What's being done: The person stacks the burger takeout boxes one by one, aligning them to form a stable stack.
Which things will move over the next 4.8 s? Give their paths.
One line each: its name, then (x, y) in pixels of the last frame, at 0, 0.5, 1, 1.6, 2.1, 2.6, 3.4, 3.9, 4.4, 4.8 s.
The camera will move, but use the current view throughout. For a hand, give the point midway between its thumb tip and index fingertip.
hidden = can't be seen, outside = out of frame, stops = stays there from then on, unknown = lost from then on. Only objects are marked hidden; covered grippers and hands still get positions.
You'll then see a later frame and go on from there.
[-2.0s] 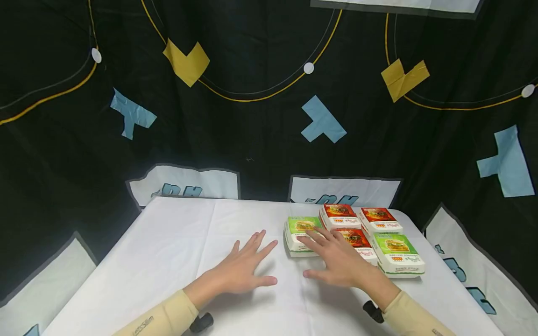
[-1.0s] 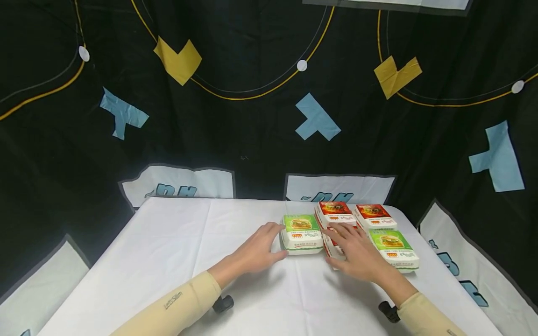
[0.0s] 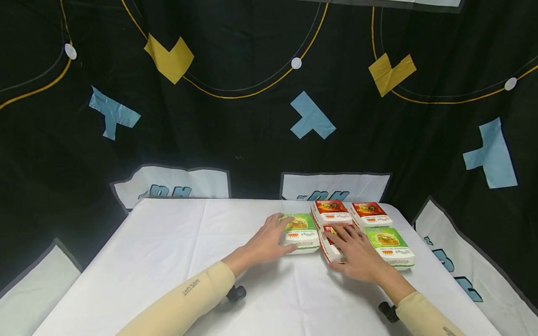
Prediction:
green-topped burger box: (298, 232) (298, 232) (299, 233) (295, 234) (289, 235) (281, 237) (269, 239) stops
left hand: (289, 231) (293, 230) (296, 231) (290, 233) (283, 235) (275, 236) (263, 240) stops

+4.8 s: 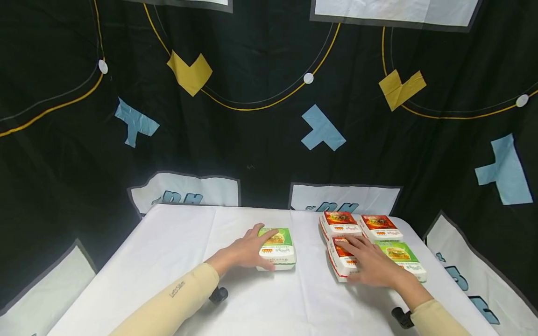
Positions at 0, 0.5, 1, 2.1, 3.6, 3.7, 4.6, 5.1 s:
red-topped burger box: (352, 259) (352, 259) (351, 260) (349, 260) (334, 250) (332, 247) (313, 235) (306, 232)
right hand: (333, 258) (331, 258) (332, 258) (331, 258) (319, 249) (317, 247) (300, 233) (294, 230)

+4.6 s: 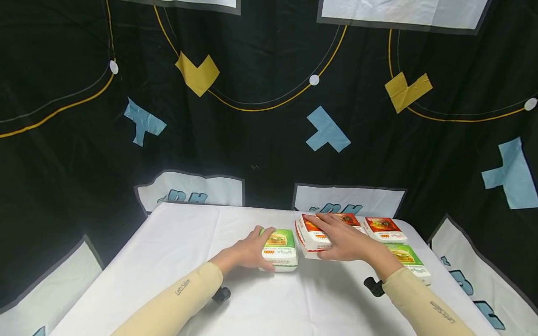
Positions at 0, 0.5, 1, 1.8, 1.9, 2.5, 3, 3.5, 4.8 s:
red-topped burger box: (317, 235) (310, 232) (303, 233) (295, 233) (294, 234) (294, 234) (291, 234) (289, 235) (283, 235)
right hand: (304, 233) (298, 231) (289, 231) (282, 233) (281, 233) (280, 234) (278, 236) (281, 238) (274, 237)

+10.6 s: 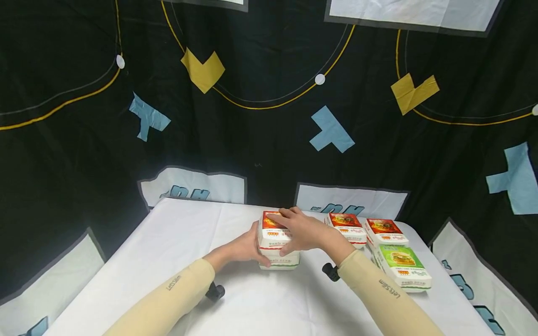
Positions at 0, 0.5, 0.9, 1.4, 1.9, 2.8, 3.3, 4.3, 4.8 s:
left hand: (264, 241) (265, 240) (265, 237) (262, 230) (264, 228) stops
right hand: (268, 235) (267, 234) (268, 233) (268, 233) (267, 234) (266, 231) (266, 232) (271, 225) (295, 222)

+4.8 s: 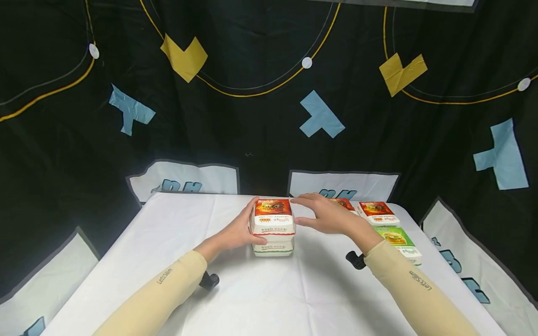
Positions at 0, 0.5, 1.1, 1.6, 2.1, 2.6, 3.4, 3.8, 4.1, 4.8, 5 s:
right hand: (287, 211) (316, 212) (345, 225) (359, 232) (367, 237) (369, 242) (374, 248) (373, 248) stops

